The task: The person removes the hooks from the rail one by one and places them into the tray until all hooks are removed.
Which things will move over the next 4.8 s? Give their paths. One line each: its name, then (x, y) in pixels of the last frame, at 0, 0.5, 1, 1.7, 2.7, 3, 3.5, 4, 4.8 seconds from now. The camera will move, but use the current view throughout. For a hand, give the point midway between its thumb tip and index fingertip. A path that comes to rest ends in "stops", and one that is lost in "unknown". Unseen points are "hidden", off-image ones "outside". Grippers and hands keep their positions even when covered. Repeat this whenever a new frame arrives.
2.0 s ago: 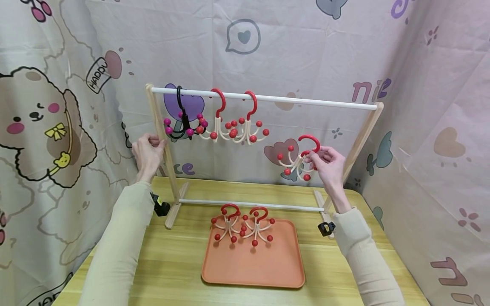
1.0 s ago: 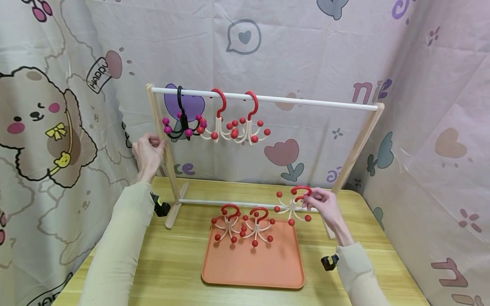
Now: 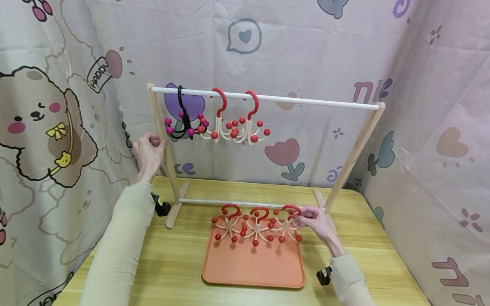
right hand: (294, 220) (291, 222) (290, 224) (289, 224) (288, 222) (292, 213) (296, 178) (288, 142) (260, 114)

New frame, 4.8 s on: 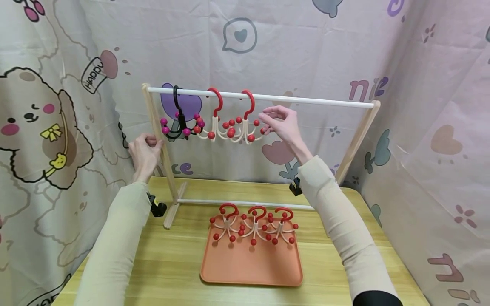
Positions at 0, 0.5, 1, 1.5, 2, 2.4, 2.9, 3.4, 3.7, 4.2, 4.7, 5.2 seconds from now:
red and cream multi-prong hook: (246, 124) (245, 124) (245, 124) (247, 122) (250, 120) (251, 119) (256, 128) (254, 157) (250, 174) (233, 218) (222, 241) (220, 249)
right hand: (256, 114) (244, 109) (244, 108) (247, 107) (253, 106) (255, 107) (264, 118) (263, 149) (258, 168) (238, 212) (226, 236) (222, 245)

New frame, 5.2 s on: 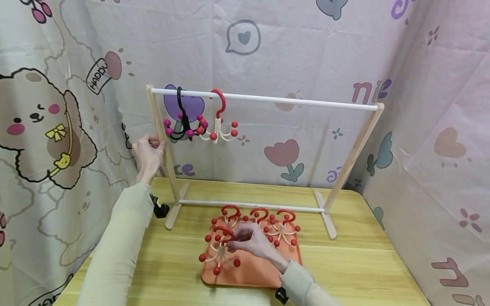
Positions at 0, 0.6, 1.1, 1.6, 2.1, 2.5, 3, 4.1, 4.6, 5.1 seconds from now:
right hand: (224, 247) (223, 250) (223, 250) (222, 250) (222, 251) (222, 249) (222, 237) (236, 156) (233, 127) (221, 111)

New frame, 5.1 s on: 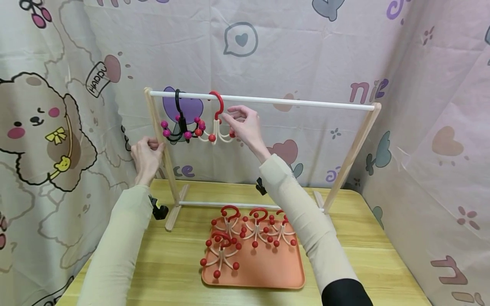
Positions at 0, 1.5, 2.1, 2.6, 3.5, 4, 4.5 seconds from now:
red and cream multi-prong hook: (217, 125) (231, 124) (230, 120) (237, 139) (252, 220) (254, 243) (255, 250)
right hand: (219, 112) (233, 110) (238, 111) (246, 132) (261, 214) (262, 236) (260, 245)

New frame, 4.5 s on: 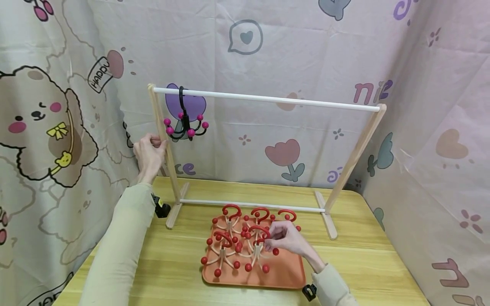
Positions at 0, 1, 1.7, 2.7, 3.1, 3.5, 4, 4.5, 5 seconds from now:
right hand: (262, 245) (261, 249) (262, 251) (260, 251) (259, 249) (259, 247) (259, 239) (257, 220) (253, 201)

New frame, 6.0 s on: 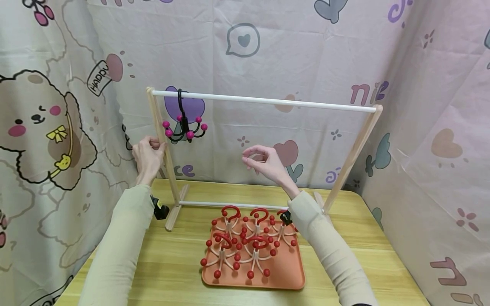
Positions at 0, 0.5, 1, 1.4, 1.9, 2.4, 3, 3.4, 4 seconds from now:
right hand: (238, 158) (229, 146) (220, 135) (210, 126) (193, 118) (178, 111) (169, 106) (179, 104) (191, 101)

